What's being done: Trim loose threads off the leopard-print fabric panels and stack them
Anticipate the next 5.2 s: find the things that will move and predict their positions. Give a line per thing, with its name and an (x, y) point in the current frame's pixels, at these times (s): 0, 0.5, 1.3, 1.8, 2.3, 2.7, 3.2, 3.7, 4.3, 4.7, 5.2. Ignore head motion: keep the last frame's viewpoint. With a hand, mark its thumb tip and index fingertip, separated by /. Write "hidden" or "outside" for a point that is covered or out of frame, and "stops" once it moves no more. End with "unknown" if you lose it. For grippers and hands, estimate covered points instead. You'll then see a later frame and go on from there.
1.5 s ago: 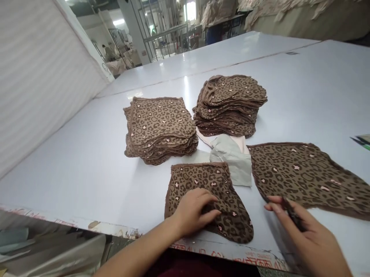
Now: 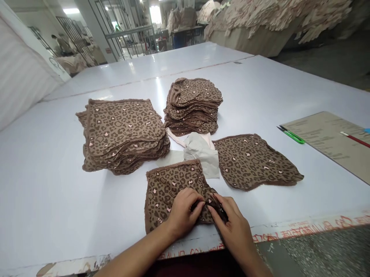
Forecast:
black thread snips: (220, 209) (232, 211) (215, 223) (215, 220) (215, 219) (216, 220) (220, 221) (220, 223) (217, 224) stops
right hand: (213, 207)/(212, 196) (225, 211)/(220, 204) (213, 213)/(208, 225) (211, 209)/(207, 222) (212, 209)/(208, 222) (213, 209)/(209, 223) (218, 210)/(212, 224) (215, 211)/(211, 225) (211, 212)/(207, 225) (211, 210)/(207, 224) (211, 209)/(207, 225)

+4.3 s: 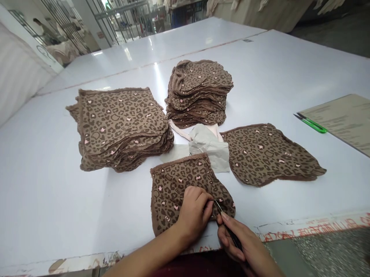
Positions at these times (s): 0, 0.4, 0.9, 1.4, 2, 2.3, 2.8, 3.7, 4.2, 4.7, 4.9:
black thread snips: (228, 225) (228, 224) (227, 223) (228, 223) (235, 200) (237, 198) (236, 197) (244, 211) (306, 165) (254, 206) (227, 217)
left hand: (211, 200)/(213, 202) (211, 204)/(215, 203) (211, 206)/(216, 204) (209, 204)/(214, 204) (209, 200)/(210, 195) (204, 204)/(210, 195) (198, 207)/(208, 193) (211, 199)/(215, 202) stops
right hand: (222, 212)/(217, 224) (222, 210)/(216, 223) (222, 209)/(217, 224) (221, 211)/(220, 226) (227, 203)/(234, 198) (228, 198)/(230, 193) (230, 197)/(231, 188) (246, 203)/(239, 197) (290, 160)/(301, 159) (257, 195)/(250, 199) (225, 213)/(222, 228)

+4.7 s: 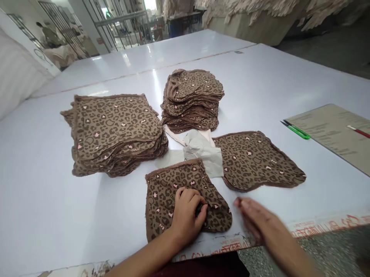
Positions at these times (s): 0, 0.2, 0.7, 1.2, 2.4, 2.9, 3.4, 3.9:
black thread snips: (243, 209) (217, 221) (217, 221) (216, 219) (254, 202) (260, 196) (307, 183) (328, 164)
thin stack of leopard-print panels: (256, 160) (256, 160) (256, 160) (256, 160) (256, 160) (256, 160) (254, 160) (264, 163)
left hand: (203, 204)/(205, 205) (203, 205)/(204, 206) (204, 206)/(207, 208) (205, 206)/(206, 208) (199, 203)/(200, 186) (175, 194)/(173, 175) (158, 197)/(147, 188) (159, 198)/(150, 189)
right hand: (245, 198)/(240, 202) (215, 217)/(213, 232) (212, 211)/(210, 224) (211, 211)/(213, 226) (236, 199)/(244, 195) (248, 191)/(258, 187) (289, 174)/(298, 173) (302, 164)/(299, 163)

